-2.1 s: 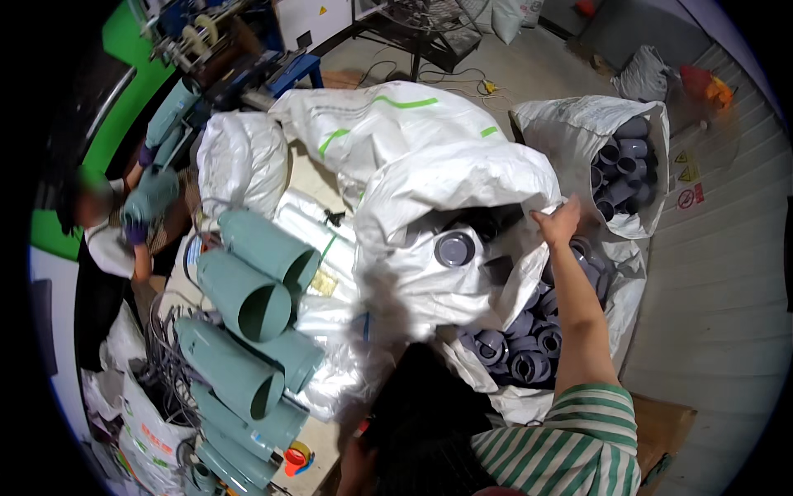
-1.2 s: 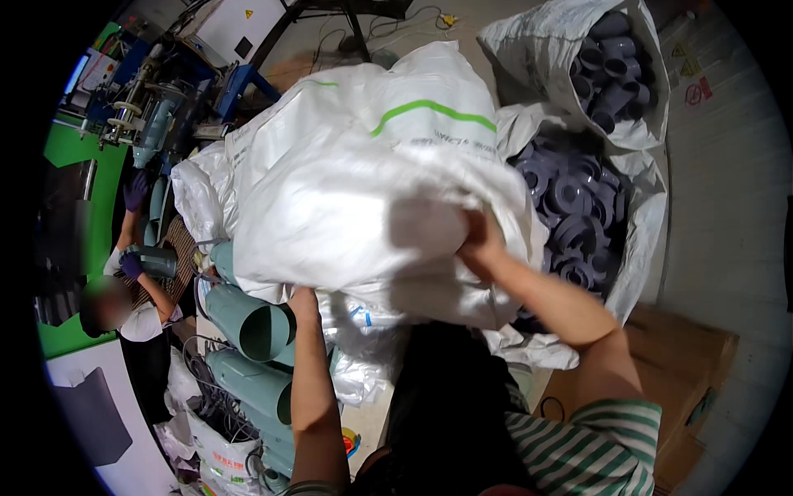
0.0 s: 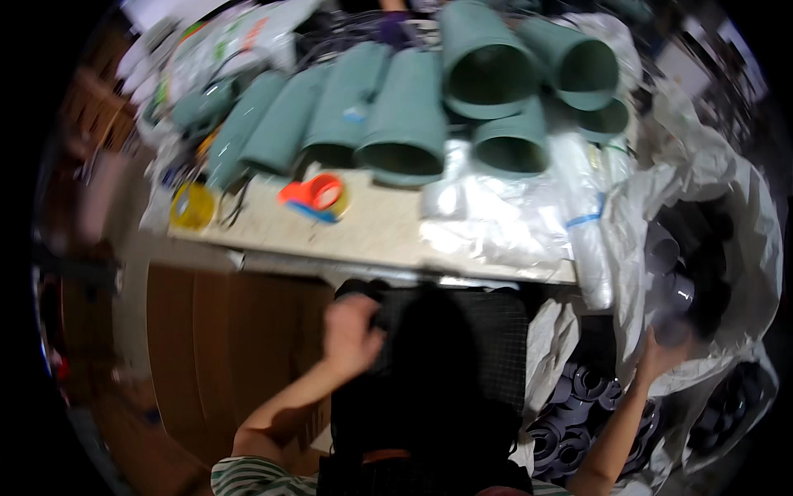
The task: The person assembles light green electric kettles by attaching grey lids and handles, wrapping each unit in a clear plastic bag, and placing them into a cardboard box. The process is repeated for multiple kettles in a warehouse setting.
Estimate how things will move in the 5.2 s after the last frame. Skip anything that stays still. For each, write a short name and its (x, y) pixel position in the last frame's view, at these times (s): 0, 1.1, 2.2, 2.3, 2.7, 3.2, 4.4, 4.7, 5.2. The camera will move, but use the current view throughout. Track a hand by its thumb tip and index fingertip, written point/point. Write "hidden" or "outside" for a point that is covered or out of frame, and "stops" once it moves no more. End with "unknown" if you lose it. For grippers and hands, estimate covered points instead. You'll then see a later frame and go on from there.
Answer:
light green kettle body: (483, 60) (469, 61) (339, 266) (312, 267) (395, 301) (385, 295) (432, 377) (423, 361) (425, 346)
grey cup-shaped cap: (670, 329) (520, 346) (546, 348) (509, 355) hidden hidden hidden hidden hidden
grey ring-shaped lid: hidden hidden hidden hidden hidden (533, 355) (484, 346) (474, 316) (492, 299)
left hand: (377, 335)/(373, 303) (541, 89)/(497, 72) (226, 302)/(235, 291) (198, 333)/(202, 303) (432, 292)/(395, 304) (444, 248)/(415, 267) (447, 420)/(423, 291) (451, 353)/(444, 293) (462, 262)/(450, 282)
right hand: (654, 326)/(689, 325) (508, 360)/(540, 326) (566, 371)/(587, 305) (542, 351)/(528, 323) (576, 376)/(588, 372) (535, 369)/(549, 359) (503, 412)/(566, 312) (457, 366)/(518, 314) (465, 335)/(508, 305)

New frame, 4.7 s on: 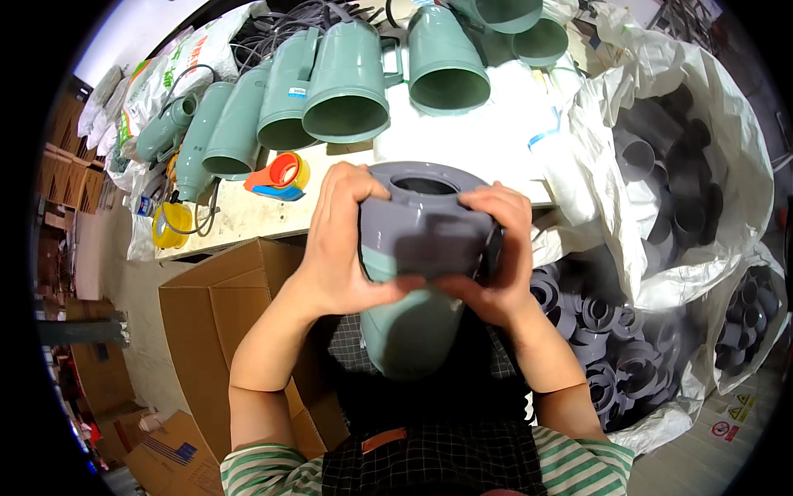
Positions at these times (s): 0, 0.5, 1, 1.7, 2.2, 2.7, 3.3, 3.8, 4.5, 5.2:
light green kettle body: (413, 310) (426, 301) (439, 320) (482, 317) (478, 310) (486, 337) (481, 276) (209, 333) (342, 402) hidden
light green kettle body: hidden (408, 4) (408, 4) (408, 4) (408, 4) (408, 4) (408, 4) (408, 4) outside (553, 288)
grey ring-shaped lid: (428, 217) (447, 203) (485, 225) (567, 301) (566, 288) (577, 328) (558, 219) (170, 283) hidden hidden
clear plastic bag: hidden hidden hidden (462, 148) (498, 142) (498, 194) (500, 263) (223, 340) hidden hidden
left hand: (416, 266)/(386, 195) (403, 169)/(401, 196) (431, 169)/(455, 202) (462, 152)/(449, 144) (506, 173)/(507, 180) (518, 216)/(519, 217) (392, 351)/(387, 342) (324, 428)/(315, 413) (347, 431)/(338, 423) (389, 253)/(328, 150)
right hand: (428, 283)/(471, 201) (429, 248)/(463, 202) (453, 258)/(499, 221) (611, 213)/(592, 222) (491, 196)/(496, 180) (531, 216)/(538, 216) (508, 322)/(509, 305) (349, 348)/(338, 328) outside (563, 203)/(594, 205)

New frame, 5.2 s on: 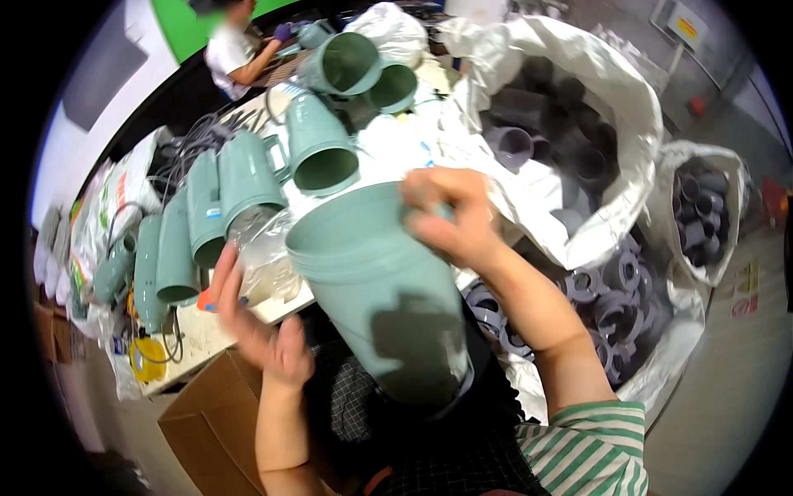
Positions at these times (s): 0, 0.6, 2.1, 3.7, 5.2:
light green kettle body: (384, 291) (380, 351) (339, 318) (352, 350) (364, 343)
grey ring-shaped lid: hidden hidden (485, 303) (328, 269) (345, 267)
left hand: (293, 316)/(233, 261) (287, 347)/(295, 352) (248, 299)/(258, 322) (280, 301)/(277, 256) (347, 306)/(323, 257)
right hand: (403, 229)/(437, 215) (494, 157)/(498, 150) (488, 334)/(486, 315) (404, 227)/(363, 219) (369, 301)/(366, 249)

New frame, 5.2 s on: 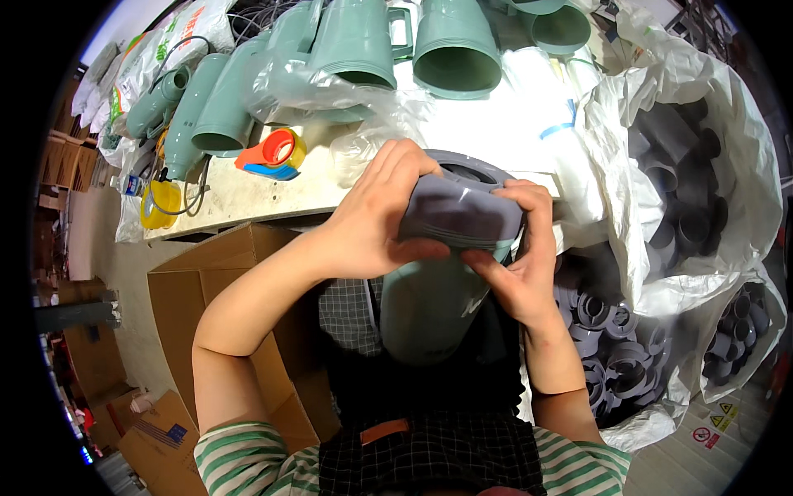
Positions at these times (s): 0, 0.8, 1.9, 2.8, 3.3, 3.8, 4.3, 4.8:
light green kettle body: (434, 298) (423, 300) (487, 324) (487, 328) (491, 327) (482, 328) (480, 325) (489, 298)
grey ring-shaped lid: (461, 201) (498, 209) (568, 322) (580, 310) (591, 310) (579, 320) (573, 308) (578, 252)
clear plastic bag: (335, 105) (335, 105) (450, 132) (451, 237) (443, 217) (459, 214) (510, 208) (518, 264)
left hand: (435, 245)/(442, 177) (473, 164)/(475, 165) (480, 191)/(485, 191) (415, 279)/(413, 274) (397, 140)/(401, 130) (462, 176)/(457, 162) (448, 210)/(451, 180) (415, 339)/(405, 332)
right hand: (467, 255)/(499, 195) (477, 228)/(513, 189) (499, 197)/(507, 195) (547, 182)/(515, 175) (537, 189)/(523, 187) (500, 184)/(506, 180) (566, 196)/(566, 187) (536, 308)/(532, 288)

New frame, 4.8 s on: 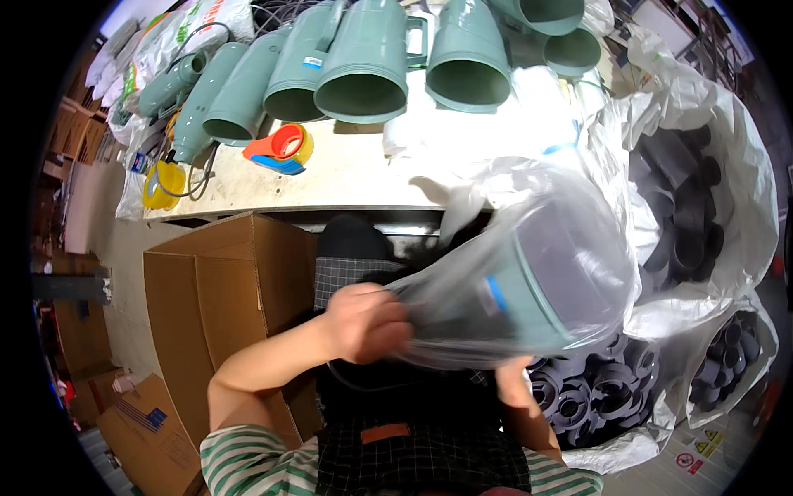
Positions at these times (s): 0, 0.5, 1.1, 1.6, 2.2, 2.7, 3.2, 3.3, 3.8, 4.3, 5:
light green kettle body: (483, 304) (204, 292) (273, 382) (278, 394) stops
light green kettle body: (364, 62) (364, 62) (364, 62) (373, 57) (301, 231) (361, 204) (397, 210) (400, 212) (369, 266) (411, 267) (463, 278)
grey cup-shaped cap: hidden (286, 385) (274, 403) (266, 415) stops
grey cup-shaped cap: hidden hidden hidden hidden hidden hidden (681, 274) (680, 268) (556, 319) hidden hidden
grey ring-shaped lid: hidden hidden hidden hidden hidden hidden hidden hidden hidden (524, 312) (577, 234)
clear plastic bag: (514, 273) (205, 298) (273, 382) (277, 391) stops
left hand: (408, 339)/(399, 330) (313, 428)/(308, 410) (266, 418)/(265, 405) (256, 330)/(245, 315) (235, 319)/(220, 295) (259, 273)/(275, 248) (291, 254)/(303, 230) (292, 257)/(305, 233) (261, 272)/(274, 257) (401, 216)/(360, 237) (493, 260)/(484, 137)
right hand: (528, 320)/(525, 300) (301, 371)/(294, 357) (419, 310)/(416, 300) (404, 78)/(399, 54) (447, 204)/(472, 161) (654, 247)/(671, 246) (667, 264)/(692, 274) (687, 274)/(698, 279) (583, 358)/(594, 276) (540, 312)/(542, 308) (541, 312)/(609, 258)

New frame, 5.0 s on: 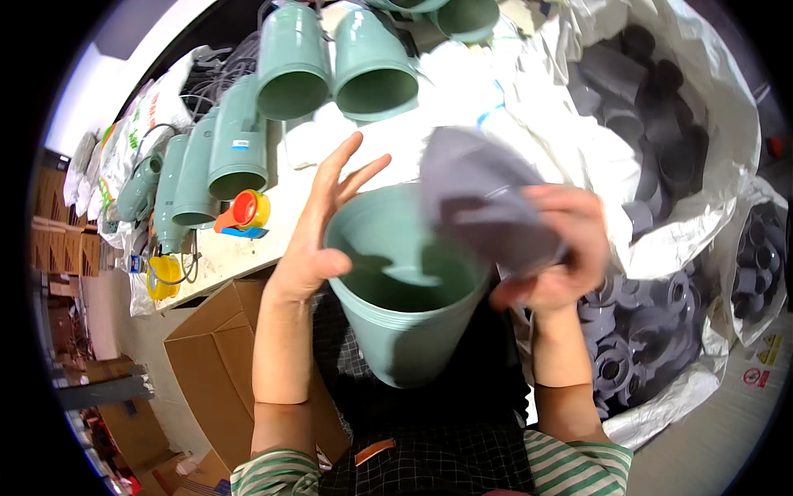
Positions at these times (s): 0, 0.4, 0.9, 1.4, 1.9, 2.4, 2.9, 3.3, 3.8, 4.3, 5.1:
light green kettle body: (403, 285) (356, 344) (360, 333) (361, 327) (441, 315) (448, 303) (451, 331) (461, 328) (272, 316) (305, 386) hidden
light green kettle body: (373, 64) (373, 64) (373, 64) (373, 64) (373, 64) (373, 64) (373, 64) (373, 64) (373, 64) (373, 64) (388, 119)
grey ring-shaped lid: (489, 201) (348, 252) (347, 241) (345, 228) (533, 271) (536, 265) (546, 300) (569, 244) hidden hidden hidden
clear plastic bag: hidden hidden hidden hidden hidden (427, 135) (431, 164) (485, 185) (263, 310) (299, 384) hidden
left hand: (344, 271)/(365, 146) (280, 313)/(284, 194) (305, 295)/(280, 207) (345, 277)/(315, 215) (361, 219)/(364, 223) (437, 166)/(444, 182) (406, 210)/(406, 216) (431, 274)/(432, 266) (392, 425)/(389, 418) (284, 396)/(299, 392) (335, 202)/(348, 188)
right hand: (479, 299)/(541, 213) (427, 305)/(436, 170) (418, 279)/(438, 164) (348, 296)/(364, 214) (593, 219)/(568, 235) (438, 211)/(440, 177) (460, 206)/(468, 201) (556, 230)/(573, 224) (336, 374)/(321, 346) (365, 179)/(376, 155) (368, 189)/(372, 156)

